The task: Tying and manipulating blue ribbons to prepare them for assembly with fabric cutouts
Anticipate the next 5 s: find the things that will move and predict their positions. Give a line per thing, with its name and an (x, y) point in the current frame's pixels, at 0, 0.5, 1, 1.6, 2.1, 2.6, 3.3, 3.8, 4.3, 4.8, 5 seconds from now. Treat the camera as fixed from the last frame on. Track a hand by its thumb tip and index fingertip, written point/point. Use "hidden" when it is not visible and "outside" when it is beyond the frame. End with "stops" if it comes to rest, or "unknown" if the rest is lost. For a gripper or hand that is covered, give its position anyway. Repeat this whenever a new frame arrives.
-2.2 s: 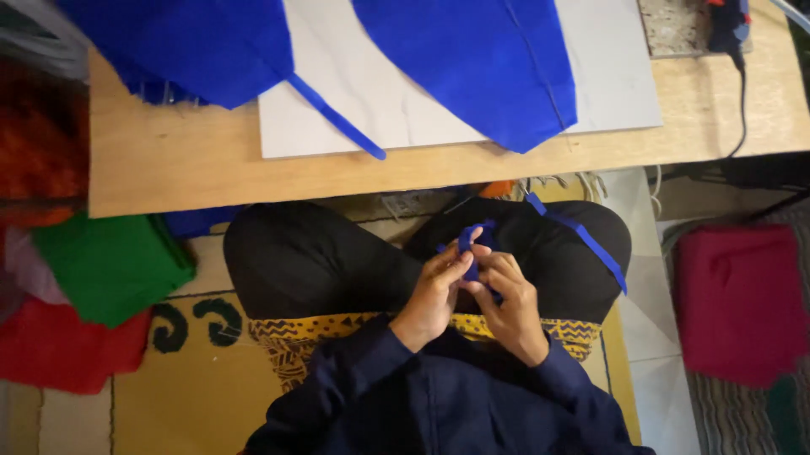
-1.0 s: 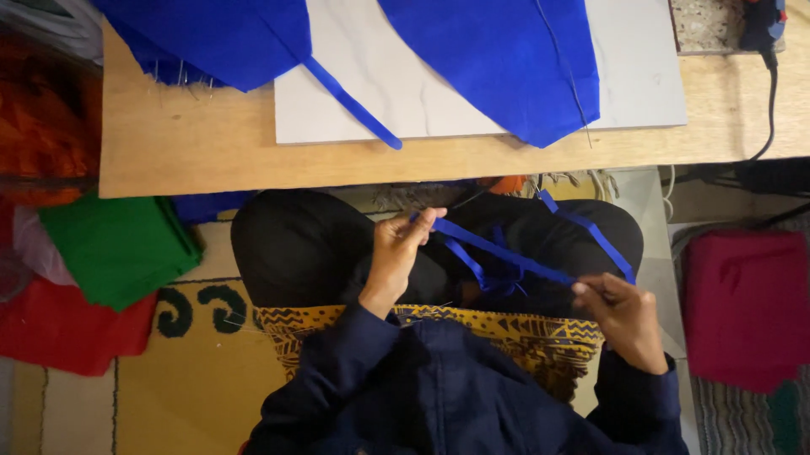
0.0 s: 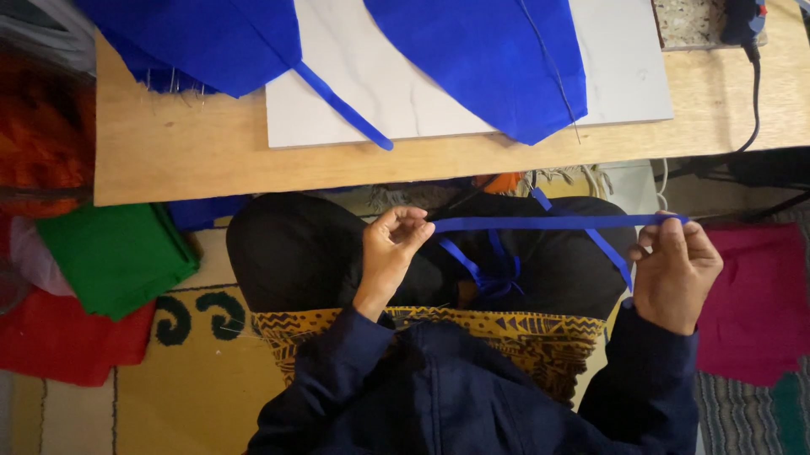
blue fabric strip: (557, 222) (476, 267) (464, 259) (476, 271) (482, 240) (480, 246) (483, 257) (475, 243) (474, 213) (475, 233) (494, 240)
blue fabric strip: (592, 234) (592, 234) (592, 234) (589, 227) (603, 309) (498, 263) (500, 270) (490, 242) (481, 216) (486, 235) (504, 234)
left hand: (429, 230)/(425, 218) (487, 301)/(498, 289) (497, 327)/(498, 317) (471, 277)/(479, 264) (491, 222)/(497, 215) (482, 222)/(486, 229) (485, 224)/(493, 234) (489, 206)/(490, 205) (471, 179)/(469, 183) (452, 182)/(454, 188) (448, 194)/(451, 202)
right hand: (672, 224)/(669, 229) (483, 298)/(489, 293) (655, 255)/(653, 247) (647, 277)/(650, 275) (565, 299)/(575, 290) (486, 233)/(505, 206) (484, 232)/(505, 200) (477, 239)/(486, 173) (478, 228)/(462, 222) (481, 271)/(478, 267) (546, 273)/(535, 282)

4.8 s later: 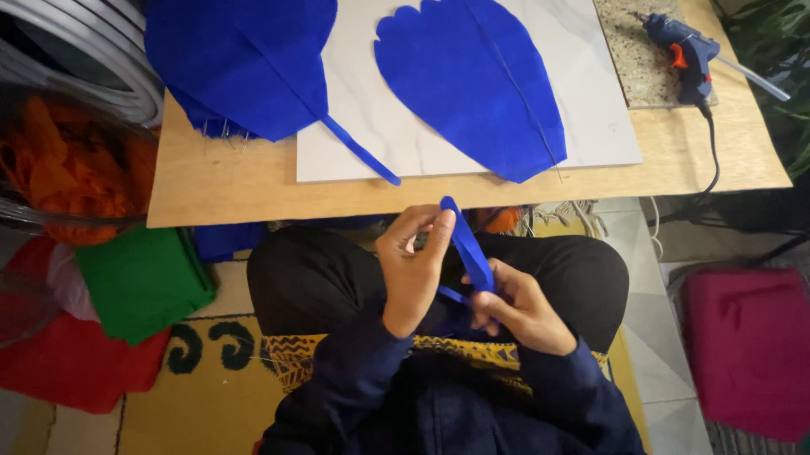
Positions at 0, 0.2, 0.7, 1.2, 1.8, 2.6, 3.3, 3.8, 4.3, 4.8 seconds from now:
blue fabric strip: (473, 263) (491, 271) (586, 266) (580, 270) (573, 270) (573, 270) (573, 270) (573, 270) (577, 271) (582, 272)
blue fabric strip: (482, 262) (498, 264) (590, 264) (584, 265) (578, 266) (578, 266) (578, 266) (578, 266) (581, 267) (585, 268)
blue fabric strip: hidden hidden hidden (482, 298) (467, 294) (460, 296) (469, 299) (492, 296) (588, 278) (579, 272)
left hand: (453, 214)/(454, 219) (449, 226)/(452, 233) (531, 231)/(529, 238) (489, 235)/(481, 226) (446, 264)/(451, 258) (409, 251)/(408, 244) (454, 281)/(448, 280) (455, 269)/(456, 268) (531, 240)/(531, 239) (518, 241)/(518, 241)
right hand: (478, 294)/(476, 292) (538, 301)/(529, 310) (654, 304)/(651, 313) (631, 296)/(632, 288) (488, 293)/(497, 291) (519, 321)/(508, 319) (481, 320)/(477, 332) (537, 325)/(526, 329) (658, 325)/(657, 334) (648, 314)/(646, 325)

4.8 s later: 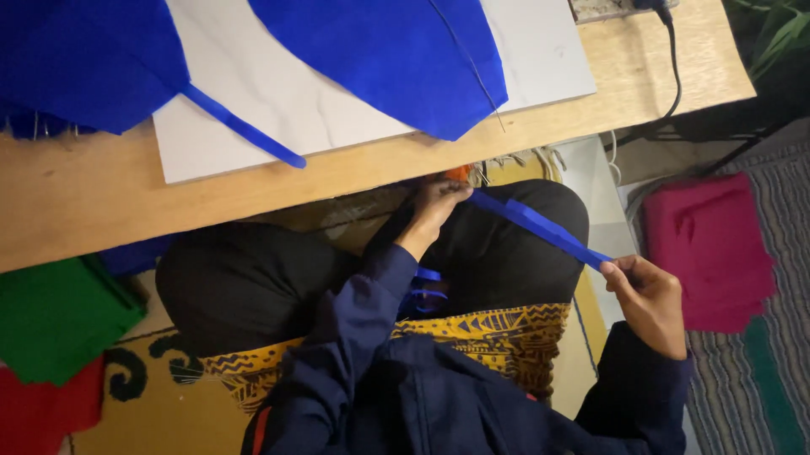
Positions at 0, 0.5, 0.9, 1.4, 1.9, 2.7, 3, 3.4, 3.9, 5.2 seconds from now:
blue fabric strip: (537, 224) (537, 225) (535, 222) (523, 221) (524, 222) (531, 222) (530, 224) (527, 227) (531, 225) (503, 208)
blue fabric strip: (539, 219) (540, 219) (538, 218) (526, 218) (527, 218) (533, 219) (533, 220) (530, 225) (534, 224) (504, 202)
blue fabric strip: (534, 222) (535, 222) (533, 219) (521, 219) (523, 219) (530, 220) (528, 221) (525, 224) (529, 222) (498, 204)
left hand: (468, 192)/(468, 193) (470, 194)/(470, 194) (458, 187)/(459, 187) (453, 188)/(448, 187) (453, 187)/(446, 188) (459, 193)/(456, 194) (476, 199)/(472, 195) (487, 206)/(484, 203) (488, 211)/(474, 180) (490, 212)/(475, 191)
right hand: (607, 267)/(605, 278) (608, 263)/(609, 273) (613, 252)/(617, 258) (595, 246)/(597, 248) (602, 246)/(609, 247) (606, 244)/(617, 243) (579, 218)/(573, 205) (495, 218)/(493, 215) (504, 210)/(503, 218) (504, 204)/(504, 214)

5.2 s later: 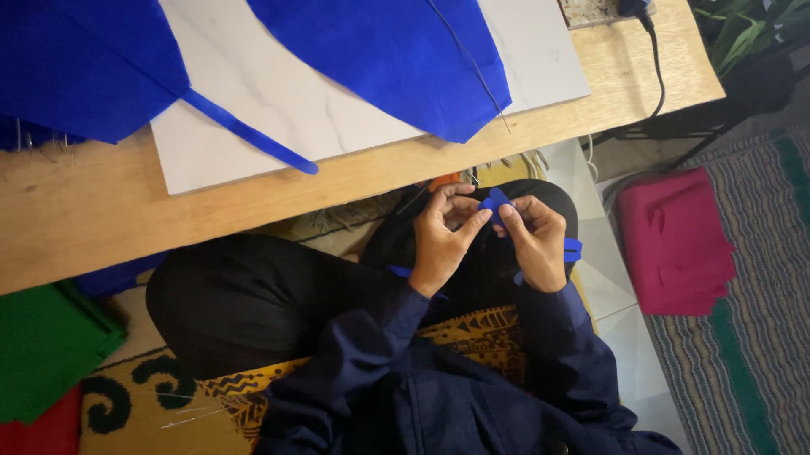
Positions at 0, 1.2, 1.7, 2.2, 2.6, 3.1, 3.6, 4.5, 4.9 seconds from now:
blue fabric strip: (501, 209) (490, 210) (520, 228) (498, 210) (523, 211) (521, 214) (522, 213) (502, 222) (502, 222)
blue fabric strip: (502, 202) (493, 207) (522, 228) (500, 207) (524, 208) (524, 208) (525, 207) (503, 215) (503, 215)
blue fabric strip: (496, 205) (488, 207) (518, 227) (496, 207) (521, 206) (522, 206) (523, 205) (500, 216) (500, 216)
left hand: (490, 213)/(473, 192) (487, 214)/(486, 204) (491, 215)/(486, 205) (482, 206)/(480, 204) (471, 188)/(465, 188) (446, 191)/(439, 192) (441, 193)/(433, 195) (391, 208)/(376, 193) (376, 229)/(371, 219)
right hand: (502, 205)/(501, 214) (491, 221)/(501, 224) (484, 221)/(497, 224) (493, 214)/(504, 238) (562, 223)/(581, 244) (588, 223)/(585, 228) (616, 212)/(588, 218) (454, 266)/(453, 250) (424, 269)/(428, 258)

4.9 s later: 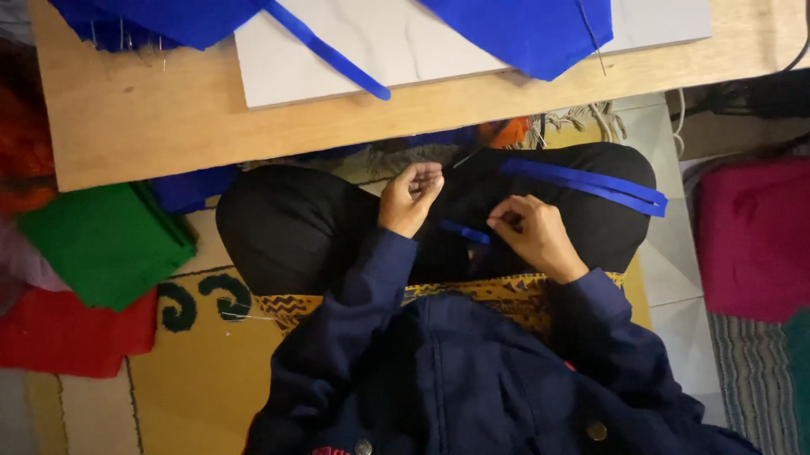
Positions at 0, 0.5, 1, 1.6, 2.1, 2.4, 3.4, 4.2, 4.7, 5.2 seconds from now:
blue fabric strip: (466, 233) (486, 208) (532, 228) (507, 201) (510, 194) (530, 176) (581, 214) (487, 204) (482, 197) (472, 172)
left hand: (443, 180)/(439, 169) (436, 180)/(435, 173) (519, 184)/(539, 192) (465, 163)/(491, 169) (431, 152)/(460, 153) (444, 155)/(464, 161) (478, 203)/(482, 200) (497, 201)/(494, 196) (482, 192)/(482, 192) (452, 169)/(454, 170)
right hand: (489, 228)/(494, 217) (489, 215)/(495, 215) (518, 229)/(534, 246) (555, 231)/(562, 250) (572, 221)/(567, 228) (617, 183)/(621, 182) (664, 166)/(638, 167) (508, 207)/(508, 208) (509, 207)/(506, 212) (528, 200)/(525, 203)

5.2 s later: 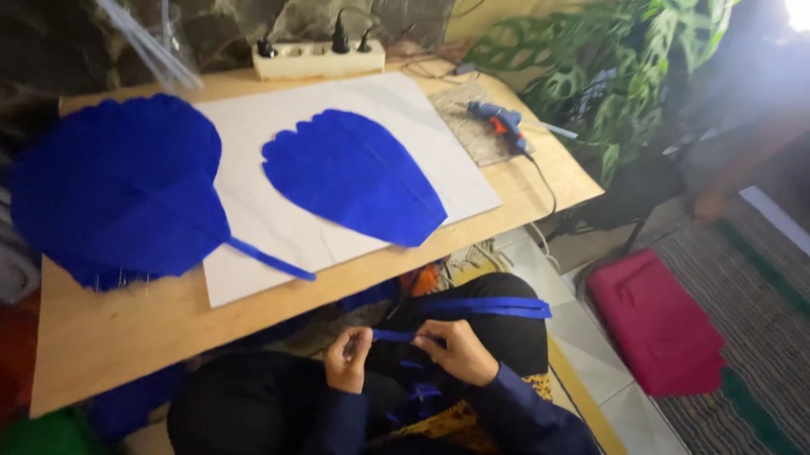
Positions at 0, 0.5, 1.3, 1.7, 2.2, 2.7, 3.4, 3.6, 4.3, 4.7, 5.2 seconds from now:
blue fabric strip: (395, 336) (390, 334) (358, 345) (355, 356) (388, 397) (363, 365) (213, 450) (290, 413) (379, 403) (368, 379) (342, 394)
left hand: (368, 337)/(370, 338) (354, 334)/(356, 335) (279, 358)/(286, 357) (276, 373)/(280, 374) (371, 387)/(367, 389) (365, 367)/(384, 351) outside (229, 409)/(255, 393) (355, 366)/(377, 363) (304, 365)/(328, 353) (299, 375)/(324, 353)
right hand: (420, 342)/(420, 345) (420, 344)/(420, 348) (425, 346)/(422, 347) (422, 356)/(417, 350) (388, 400)/(384, 409) (377, 377)/(383, 404) (405, 383)/(412, 371) (396, 368)/(399, 366) (404, 389)/(403, 388) (442, 398)/(430, 398) (429, 390)/(406, 382)

